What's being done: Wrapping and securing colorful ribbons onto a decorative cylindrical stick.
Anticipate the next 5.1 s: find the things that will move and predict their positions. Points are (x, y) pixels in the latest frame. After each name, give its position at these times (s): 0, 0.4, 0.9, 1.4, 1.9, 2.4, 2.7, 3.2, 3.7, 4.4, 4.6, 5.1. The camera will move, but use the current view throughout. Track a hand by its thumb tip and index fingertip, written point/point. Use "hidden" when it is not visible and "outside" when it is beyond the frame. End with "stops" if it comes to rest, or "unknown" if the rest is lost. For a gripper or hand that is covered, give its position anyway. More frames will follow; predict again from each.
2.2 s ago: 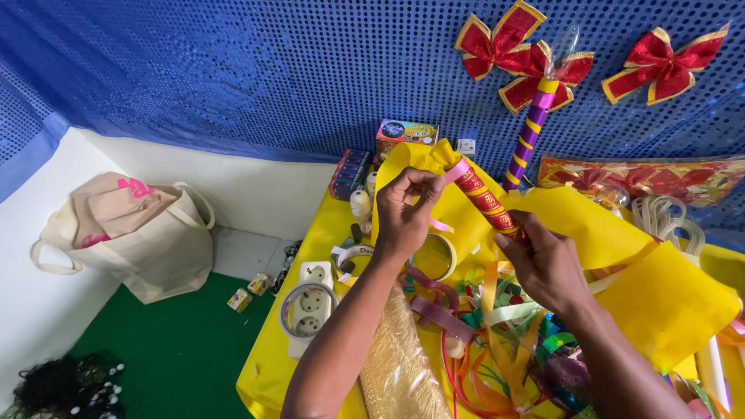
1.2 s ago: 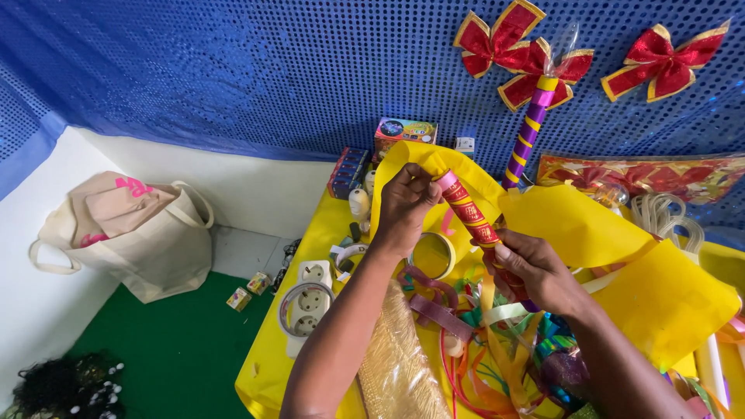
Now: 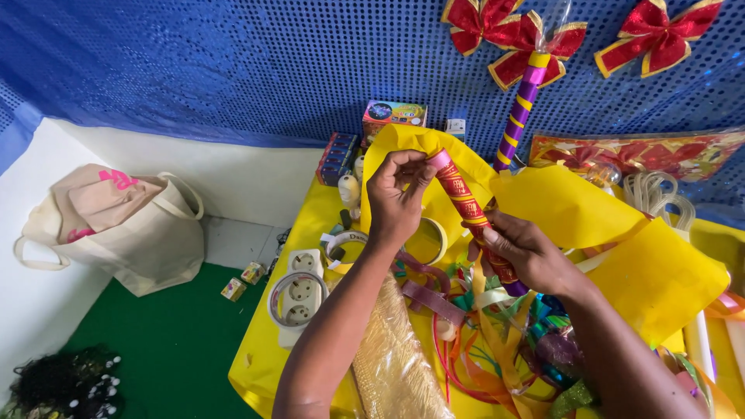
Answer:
red and yellow decorated stick: (471, 213) (481, 209) (490, 201) (501, 190) (495, 198) (494, 206) (494, 206) (496, 204) (498, 206) (492, 212) (492, 212) (499, 209)
pink ribbon: (438, 162) (442, 163) (447, 162) (452, 161) (449, 163) (453, 165) (456, 171) (460, 173) (459, 178) (458, 178) (459, 178) (474, 176)
left hand: (436, 167)/(427, 158) (441, 170)/(433, 160) (438, 167)/(434, 159) (442, 171)/(440, 178) (443, 172)/(438, 174) (447, 173)/(441, 170) (449, 177)/(442, 175) (453, 179)/(446, 181) (451, 183)/(443, 188) (447, 182)/(443, 189) (450, 180)/(444, 186) (457, 182)/(452, 181)
right hand: (491, 229)/(468, 233) (481, 232)/(482, 204) (496, 219)/(493, 200) (509, 204)/(513, 185) (504, 213)/(504, 193) (494, 227)/(495, 203) (497, 223)/(497, 201) (500, 221)/(502, 205) (497, 220)/(502, 201) (493, 223)/(490, 214) (492, 223)/(486, 219) (494, 225)/(495, 190)

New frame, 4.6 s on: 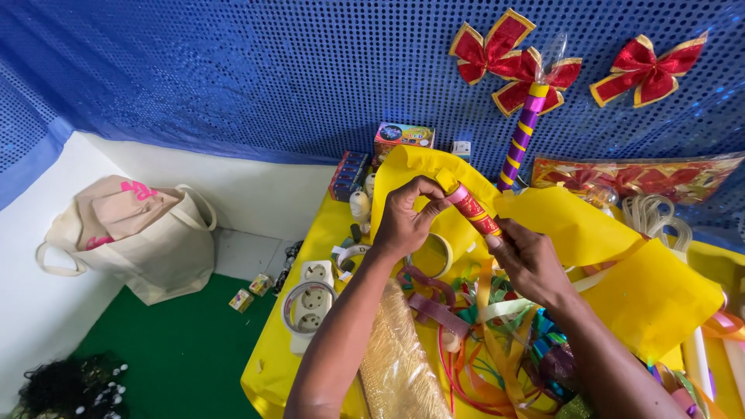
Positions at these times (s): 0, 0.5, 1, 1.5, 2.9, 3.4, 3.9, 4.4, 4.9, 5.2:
red and yellow decorated stick: (489, 228) (494, 225) (491, 225) (490, 233) (489, 228) (487, 234) (488, 234) (489, 231) (507, 228) (517, 225)
pink ribbon: (458, 196) (471, 195) (468, 196) (469, 209) (475, 213) (472, 220) (474, 219) (477, 216) (495, 213) (504, 218)
left hand: (449, 198)/(444, 203) (456, 199)/(451, 198) (464, 207)/(451, 201) (471, 214)/(464, 207) (466, 218)/(461, 217) (467, 225)/(463, 220) (471, 227)/(465, 220) (473, 225)/(465, 219) (489, 220)/(481, 216) (494, 225)/(485, 224)
right hand: (488, 238)/(483, 235) (491, 240)/(491, 207) (490, 238)/(489, 208) (488, 250)/(493, 201) (490, 248)/(486, 207) (491, 251)/(484, 210) (494, 250)/(488, 210) (497, 248)/(492, 206) (504, 240)/(504, 202) (513, 233)/(505, 215)

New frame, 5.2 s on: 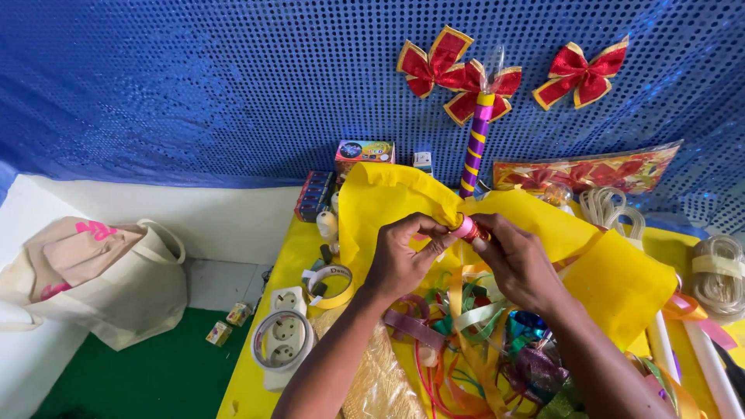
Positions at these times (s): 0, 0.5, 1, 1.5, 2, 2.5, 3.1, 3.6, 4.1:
red and yellow decorated stick: (477, 234) (475, 238) (473, 237) (472, 241) (474, 236) (471, 239) (463, 237) (460, 238) (454, 239)
pink ribbon: (463, 228) (461, 230) (462, 229) (459, 232) (460, 226) (456, 221) (441, 208) (444, 208) (434, 202)
left hand: (455, 236)/(447, 236) (454, 237)/(448, 241) (452, 235)/(450, 240) (453, 234)/(434, 225) (459, 233)/(451, 227) (460, 232)/(446, 218) (440, 223)/(427, 205) (435, 223)/(425, 206) (434, 216)/(426, 203)
right hand: (475, 241)/(465, 225) (475, 242)/(465, 210) (480, 240)/(462, 214) (476, 251)/(462, 219) (475, 245)/(474, 205) (463, 249)/(475, 201) (455, 249)/(456, 227) (462, 254)/(455, 241) (457, 256)/(455, 244)

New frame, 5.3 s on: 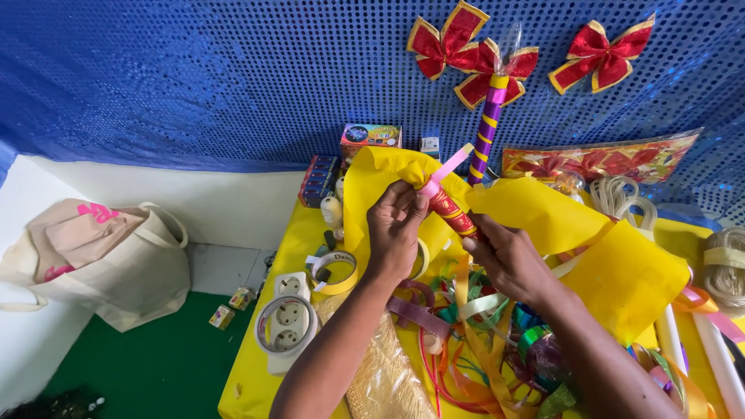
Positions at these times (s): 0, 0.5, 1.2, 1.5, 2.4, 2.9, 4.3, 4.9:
pink ribbon: (445, 171) (437, 174) (428, 178) (431, 178) (424, 196) (425, 205) (430, 200) (426, 195)
left hand: (432, 196)/(425, 180) (428, 197)/(422, 179) (418, 194)/(415, 180) (418, 193)/(416, 180) (417, 202)/(421, 177) (421, 216)/(425, 183) (423, 207)/(423, 175) (421, 204)/(417, 172)
right hand: (468, 242)/(459, 225) (469, 240)/(462, 221) (461, 242)/(462, 221) (462, 242)/(461, 223) (468, 246)/(458, 255) (479, 243)/(459, 258) (473, 238)/(459, 252) (475, 230)/(460, 250)

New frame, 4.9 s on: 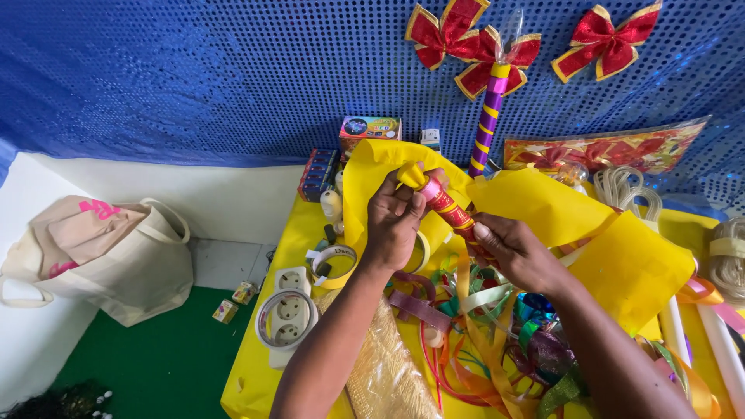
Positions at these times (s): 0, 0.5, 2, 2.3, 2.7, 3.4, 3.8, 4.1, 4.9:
red and yellow decorated stick: (464, 225) (465, 223) (468, 253) (464, 235) (465, 225) (423, 191) (426, 190) (423, 194) (455, 203)
pink ribbon: (430, 190) (430, 188) (425, 218) (428, 204) (425, 190) (364, 159) (362, 170) (356, 180) (384, 212)
purple ribbon: hidden hidden hidden (496, 285) (497, 285) (498, 264) (504, 256) (503, 256) (526, 250)
left hand: (424, 199)/(420, 166) (430, 196)/(418, 161) (424, 230)/(432, 182) (427, 214)/(429, 176) (430, 204)/(427, 160) (399, 172)/(397, 171) (431, 186)/(415, 174) (444, 200)/(429, 188) (475, 232)/(482, 222)
right hand: (479, 225)/(463, 246) (473, 229)/(460, 229) (489, 241)/(474, 273) (467, 242)/(462, 254) (469, 234)/(466, 239) (514, 209)/(486, 212) (517, 209)/(500, 203) (516, 206)/(496, 198) (537, 196)/(528, 189)

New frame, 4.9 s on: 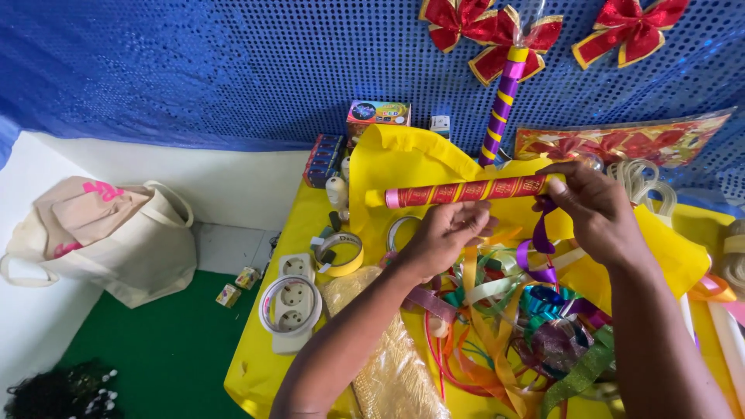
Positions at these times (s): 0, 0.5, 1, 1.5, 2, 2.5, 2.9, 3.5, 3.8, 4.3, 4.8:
red and yellow decorated stick: (466, 191) (487, 271) (473, 216) (474, 213) (473, 214) (425, 263) (432, 309) (445, 306) (441, 278) (428, 259) (428, 264)
pink ribbon: (392, 199) (445, 317) (425, 296) (407, 275) (389, 256) (359, 255) (351, 318) (370, 307) (372, 277) (363, 265) (359, 267)
purple ribbon: (538, 242) (534, 259) (517, 205) (519, 199) (536, 222) (548, 234) (527, 290) (529, 302) (520, 301) (500, 272) (500, 266)
left hand: (486, 222)/(493, 212) (513, 246)/(491, 194) (485, 217)/(491, 196) (495, 216)/(487, 188) (502, 217)/(495, 189) (504, 283)/(519, 266) (501, 314)/(503, 293) (508, 316)/(506, 307) (498, 284)/(504, 267) (474, 265)/(483, 240) (471, 266)/(480, 250)
right hand: (552, 187)/(542, 178) (542, 211)/(523, 203) (537, 220)/(524, 218) (538, 219)/(529, 225) (557, 225)/(538, 220) (619, 204)/(578, 154) (554, 262)/(574, 211) (532, 332)/(532, 306) (522, 308)/(523, 280) (512, 280)/(506, 242) (503, 287)/(501, 271)

